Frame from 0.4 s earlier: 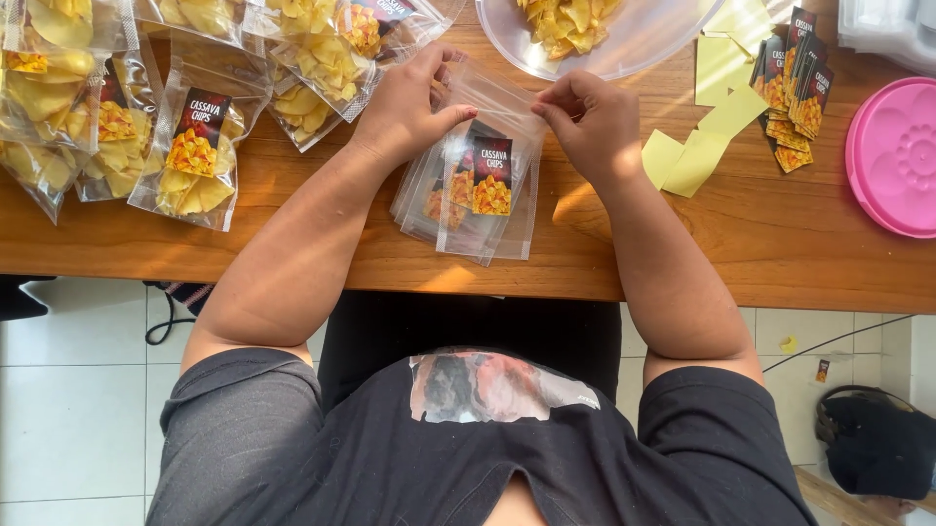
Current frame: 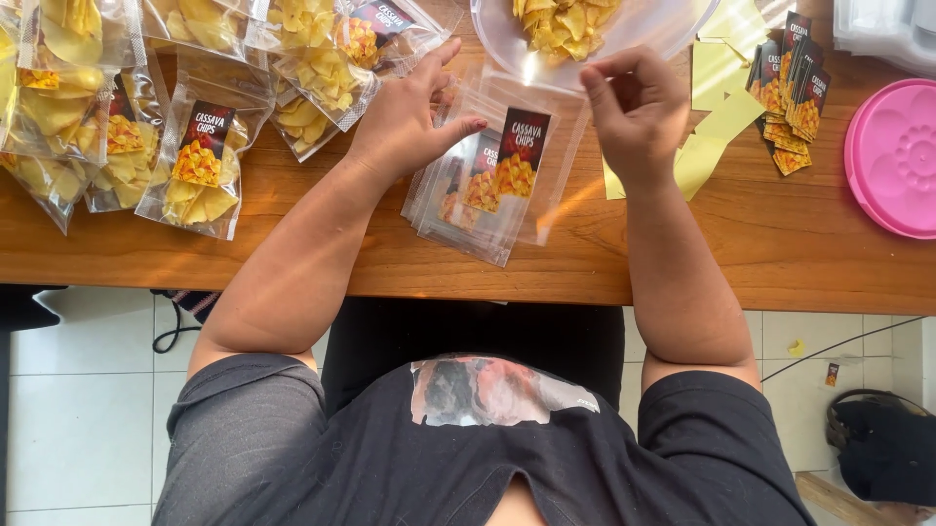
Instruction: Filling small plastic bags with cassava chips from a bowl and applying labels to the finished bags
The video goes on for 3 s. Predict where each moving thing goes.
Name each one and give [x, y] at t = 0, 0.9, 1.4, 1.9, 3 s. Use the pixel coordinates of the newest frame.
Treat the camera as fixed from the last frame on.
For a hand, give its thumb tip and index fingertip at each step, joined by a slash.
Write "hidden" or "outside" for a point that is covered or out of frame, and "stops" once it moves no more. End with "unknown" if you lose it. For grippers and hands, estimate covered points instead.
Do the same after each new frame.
empty clear zip bag with cassava chips label: [518, 156] [502, 106] [463, 80] [462, 83] [492, 76]
left hand: [487, 123]/[455, 43] [470, 89]/[466, 54] [506, 161]/[476, 134] [526, 170]/[489, 138] [503, 140]/[489, 151]
right hand: [583, 74]/[593, 81] [589, 86]/[581, 75] [533, 131]/[534, 116] [515, 155]/[514, 116] [513, 134]/[519, 149]

